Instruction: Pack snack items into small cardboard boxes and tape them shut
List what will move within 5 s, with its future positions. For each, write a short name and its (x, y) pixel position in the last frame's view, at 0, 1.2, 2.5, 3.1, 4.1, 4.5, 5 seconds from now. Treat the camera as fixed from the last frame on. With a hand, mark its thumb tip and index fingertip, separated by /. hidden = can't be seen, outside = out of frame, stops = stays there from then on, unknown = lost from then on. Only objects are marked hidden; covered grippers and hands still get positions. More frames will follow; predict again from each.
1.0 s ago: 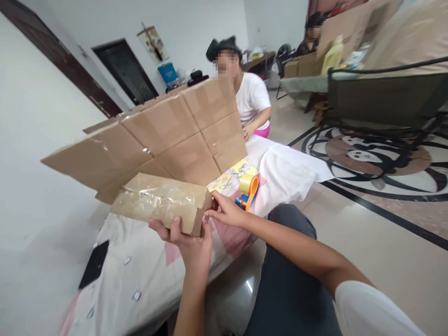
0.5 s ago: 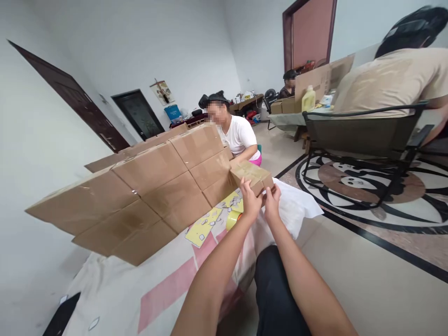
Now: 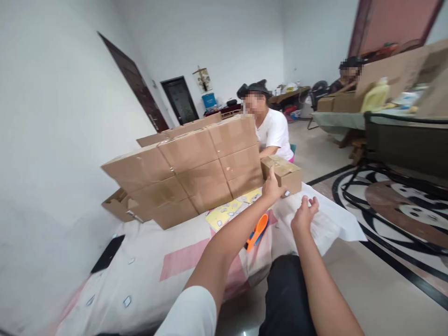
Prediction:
taped small cardboard box: (281, 174) hidden (271, 176) stops
small cardboard box with flaps: (116, 204) (110, 201) (115, 274) (107, 279) (119, 257) (130, 253) (127, 256)
blue snack bag: hidden hidden (130, 215) (125, 250) (151, 254) hidden hidden
left hand: (285, 188)/(275, 170) (123, 212)/(117, 207) (123, 296)/(139, 271) (125, 281)/(139, 268) (136, 288)/(140, 254) (137, 261)/(137, 248) (138, 262)/(146, 249)
right hand: (304, 195)/(310, 194) (120, 216)/(123, 215) (175, 198)/(178, 189) (156, 227)/(154, 221) (185, 233)/(190, 220) (189, 228)/(195, 208) (187, 236)/(185, 233)

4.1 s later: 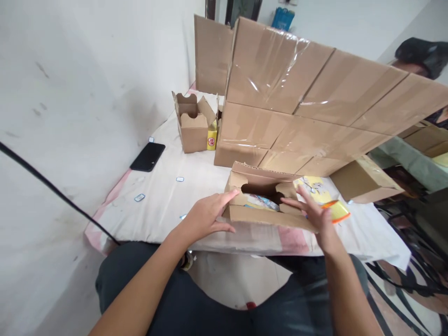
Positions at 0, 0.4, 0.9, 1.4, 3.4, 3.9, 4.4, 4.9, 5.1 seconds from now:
small cardboard box with flaps: (270, 198) (267, 195) (261, 196) (261, 197) (264, 196) (265, 195) (265, 194) stops
orange and blue tape dispenser with tape roll: (335, 212) (335, 212) (335, 212) (335, 212) (326, 220) (332, 222) (333, 223) stops
left hand: (237, 225)/(238, 190) (231, 195)/(226, 179) (229, 196)/(236, 186) (230, 191)/(236, 186) (233, 206)/(234, 184) (232, 206)/(231, 182) (234, 205)/(231, 181) (235, 203)/(236, 187) (234, 200)/(236, 183)
right hand: (332, 207)/(304, 185) (318, 198)/(319, 177) (300, 202)/(284, 194) (292, 199)/(280, 194) (317, 218)/(319, 216) (325, 220)/(325, 216) unknown

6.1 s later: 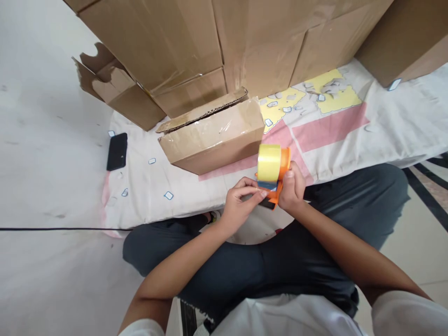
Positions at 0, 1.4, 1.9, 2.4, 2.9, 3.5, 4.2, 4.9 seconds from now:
small cardboard box with flaps: (212, 133) (212, 133) (212, 133) (212, 133) (212, 133) (212, 133) (212, 133) (203, 145)
orange and blue tape dispenser with tape roll: (273, 173) (298, 159) (288, 163) (372, 168) (308, 134) (311, 130) stops
strip of clear tape: hidden (274, 219) (270, 209) (252, 209) (232, 209) (222, 203) (191, 163) (161, 140)
left hand: (269, 192)/(269, 196) (273, 217)/(274, 228) (264, 213)/(262, 221) (237, 198)/(237, 204) (232, 191)/(230, 204) (219, 215)/(221, 216) (192, 178)/(184, 165) (164, 148)/(161, 126)
right hand: (284, 175)/(275, 180) (302, 148)/(300, 149) (313, 150)/(291, 157) (410, 147)/(354, 169) (291, 120)/(287, 127) (218, 188)/(215, 185) (176, 140)/(187, 94) (145, 124)/(141, 55)

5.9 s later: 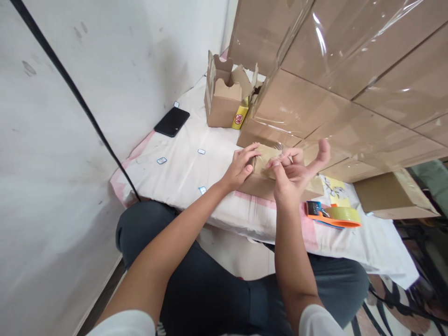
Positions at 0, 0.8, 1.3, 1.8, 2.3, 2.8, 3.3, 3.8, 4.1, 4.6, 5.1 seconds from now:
small cardboard box with flaps: (270, 174) (276, 175) (279, 175) (280, 177) (276, 176) (275, 176) (268, 178) (269, 179) (271, 180) (277, 183) (276, 184)
strip of clear tape: (266, 162) (267, 147) (262, 153) (289, 167) (287, 167) (288, 168) hidden hidden hidden hidden hidden
small white and blue label sticker: hidden hidden hidden hidden hidden (332, 187) (308, 200) (304, 199) (301, 199) (299, 205) (298, 209)
left hand: (252, 166)/(263, 155) (262, 180)/(257, 146) (261, 175)/(260, 153) (257, 176)/(260, 162) (253, 177)/(254, 161) (250, 178)/(250, 162) (251, 178)/(247, 160) (252, 179)/(252, 161) (252, 179)/(257, 162) (255, 179)/(255, 158) (254, 176)/(254, 155)
right hand: (274, 160)/(322, 138) (273, 140)/(284, 123) (264, 147)/(267, 130) (358, 166)/(362, 161) (315, 189)/(309, 184) (334, 187)/(331, 189) (312, 202)/(306, 203) (307, 198)/(301, 200) (304, 199)/(300, 194) (304, 199)/(298, 194) (300, 212)/(296, 195)

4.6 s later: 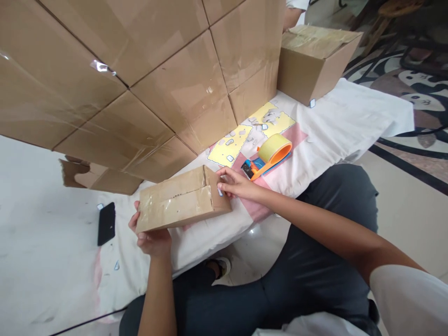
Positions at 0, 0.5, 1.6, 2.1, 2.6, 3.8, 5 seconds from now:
small cardboard box with flaps: (183, 199) (182, 201) (177, 210) (172, 221) (168, 222) (167, 221) (168, 214)
small white and blue label sticker: (221, 190) (219, 198) (217, 211) (215, 221) (209, 229) (210, 225) (206, 223)
left hand: (144, 234)/(138, 210) (141, 233)/(136, 208) (136, 234)/(127, 218) (201, 244)/(156, 245) (207, 229)/(196, 246) (203, 228)/(195, 238) (195, 235)/(193, 233)
right hand: (214, 185)/(216, 178) (218, 202)/(210, 186) (215, 209)/(207, 188) (213, 219)/(203, 194) (209, 227)/(208, 210) (211, 228)/(218, 213) (209, 223)/(211, 211)

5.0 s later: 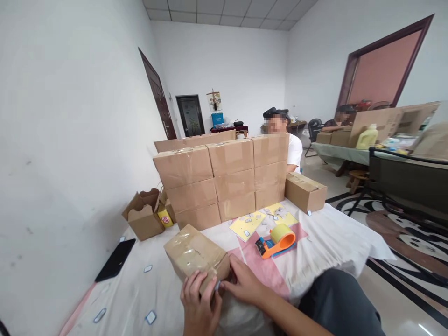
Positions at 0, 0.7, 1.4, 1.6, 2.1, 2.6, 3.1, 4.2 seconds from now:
small cardboard box with flaps: (197, 257) (199, 252) (281, 191) (339, 192) (346, 210) (329, 200) (329, 195) (283, 201)
small white and blue label sticker: (218, 285) (252, 256) (293, 223) (304, 223) (327, 222) (342, 221) (342, 212) hidden
left hand: (213, 285)/(215, 278) (214, 281)/(214, 278) (288, 222)/(305, 214) (342, 225)/(369, 214) (355, 237)/(370, 223) (338, 221)/(347, 208) (340, 215)/(339, 210) (145, 226)/(109, 226)
right hand: (221, 286)/(226, 272) (217, 287)/(224, 269) (290, 222)/(296, 221) (347, 225)/(356, 225) (358, 236)/(362, 238) (349, 230)/(360, 229) (352, 230)/(353, 232) (160, 240)/(161, 228)

